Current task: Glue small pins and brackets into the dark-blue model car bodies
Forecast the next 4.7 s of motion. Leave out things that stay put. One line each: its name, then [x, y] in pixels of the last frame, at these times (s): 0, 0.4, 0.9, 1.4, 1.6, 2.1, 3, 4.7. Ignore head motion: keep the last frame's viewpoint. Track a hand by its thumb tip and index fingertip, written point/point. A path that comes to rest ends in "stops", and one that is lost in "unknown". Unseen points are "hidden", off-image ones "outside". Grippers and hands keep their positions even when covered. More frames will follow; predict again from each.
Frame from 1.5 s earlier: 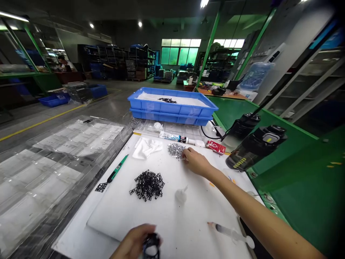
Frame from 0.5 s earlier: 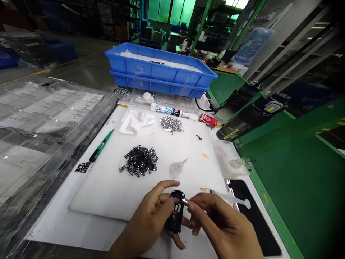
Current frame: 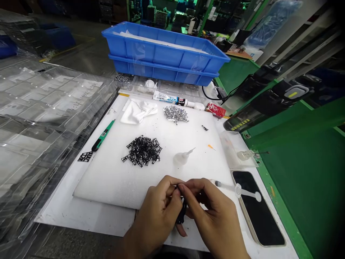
dark-blue model car body: [182, 207] [180, 209] [180, 204] [166, 204] [157, 212] [158, 214] [158, 215] [166, 198]
white needle-tip glue bottle: [182, 158] [182, 158] [182, 158] [181, 158] [192, 174] [206, 201] [204, 202] [216, 145]
small silver pin: [185, 191] [180, 190] [180, 187] [169, 193] [163, 203] [165, 208] [165, 207] hidden
left hand: [184, 187]/[188, 189] [182, 190]/[184, 187] [185, 188]/[185, 190] [175, 189]/[175, 194] [165, 200]/[168, 205] [167, 203]/[171, 211] [168, 206]/[172, 210] [175, 189]/[177, 193]
right hand: [183, 190]/[183, 191] [186, 192]/[185, 194] [184, 190]/[185, 196] [175, 162]/[178, 149] [194, 168]/[186, 164] [193, 186]/[207, 207] [193, 186]/[196, 199] [213, 149]/[215, 142]

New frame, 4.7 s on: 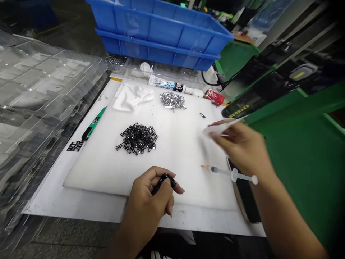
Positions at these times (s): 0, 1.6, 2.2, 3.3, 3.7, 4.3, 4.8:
dark-blue model car body: [163, 184] [168, 183] [168, 183] [166, 182] [166, 181] [166, 179] [177, 179]
white needle-tip glue bottle: [216, 130] [203, 135] stops
clear syringe with orange tip: [231, 173] [231, 173] [231, 173] [231, 173] [231, 173] [231, 173] [298, 166]
thin metal rod: hidden [204, 183] [195, 176] [197, 183] hidden hidden hidden
small silver pin: hidden hidden hidden hidden hidden [172, 174] [177, 161]
left hand: [172, 175]/[174, 179] [177, 176]/[180, 179] [176, 177]/[180, 178] [175, 174]/[177, 177] [177, 173]/[178, 180] [175, 170]/[176, 175] [175, 168]/[176, 154]
right hand: [212, 135]/[214, 128] [228, 195]/[244, 173] [208, 181]/[209, 164] [219, 194]/[220, 181] unknown

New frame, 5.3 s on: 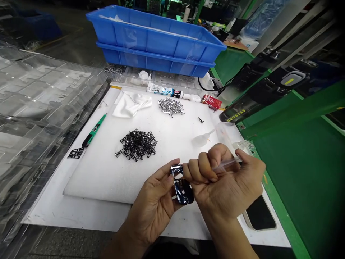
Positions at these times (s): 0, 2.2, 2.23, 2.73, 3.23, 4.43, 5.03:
dark-blue model car body: [182, 185] [181, 181] [181, 182] [181, 182] [182, 181] [189, 206] [189, 214]
clear syringe with orange tip: [218, 168] [277, 180] [273, 181] [230, 185] [229, 184] hidden [225, 154]
left hand: [175, 173]/[178, 160] [175, 172]/[176, 158] [175, 172]/[176, 158] [175, 173]/[176, 158] [175, 173]/[175, 158] [187, 189]/[197, 182] [194, 198]/[203, 197]
right hand: [236, 150]/[220, 167] [327, 151]/[272, 177] [321, 153]/[271, 179] [267, 159]/[237, 178] [261, 158]/[232, 177] unknown

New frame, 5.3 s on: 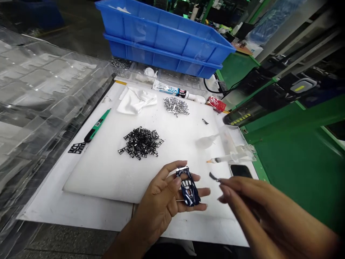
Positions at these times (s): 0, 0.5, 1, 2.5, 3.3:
dark-blue model car body: [188, 187] [190, 188] [191, 187] [198, 203] [185, 190]
small black bracket: [214, 177] [189, 186] [190, 184] [198, 202] [185, 187]
left hand: [182, 174]/[186, 164] [188, 179]/[189, 165] [186, 182]/[184, 168] [182, 201]/[196, 201] [180, 189]/[182, 188]
right hand: [225, 196]/[222, 186] [202, 202]/[195, 193] [207, 207]/[202, 182] [209, 205]/[215, 199] [191, 190]/[196, 180]

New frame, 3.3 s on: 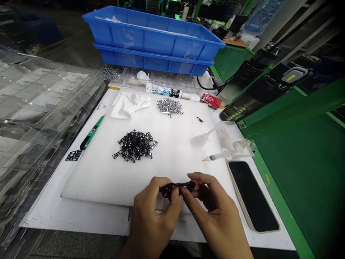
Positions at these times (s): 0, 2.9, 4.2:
small silver pin: hidden [208, 89] [189, 179]
left hand: [173, 189]/[174, 188] outside [186, 177]/[188, 176]
right hand: [184, 190]/[189, 179] [202, 99]/[202, 102] [199, 187]/[198, 179]

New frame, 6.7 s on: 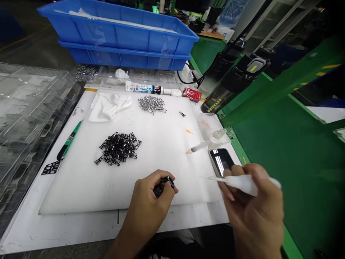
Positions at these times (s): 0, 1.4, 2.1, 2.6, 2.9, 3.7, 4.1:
dark-blue model car body: [163, 187] [165, 187] [162, 185] [162, 184] stops
white needle-tip glue bottle: [249, 184] [207, 179] [209, 179] [209, 180] [258, 146] [177, 124] [177, 124]
thin metal rod: hidden hidden hidden hidden hidden [224, 126] [232, 127]
left hand: [174, 180]/[178, 183] [173, 181]/[177, 186] [172, 176]/[174, 179] [173, 177]/[174, 179] [169, 174]/[172, 176] [170, 175]/[173, 181] [170, 176]/[174, 181]
right hand: [252, 165]/[253, 179] [201, 166]/[209, 185] [203, 166]/[207, 186] [203, 167]/[210, 186] [284, 136]/[264, 141] [232, 116]/[232, 109] [233, 125]/[234, 118]

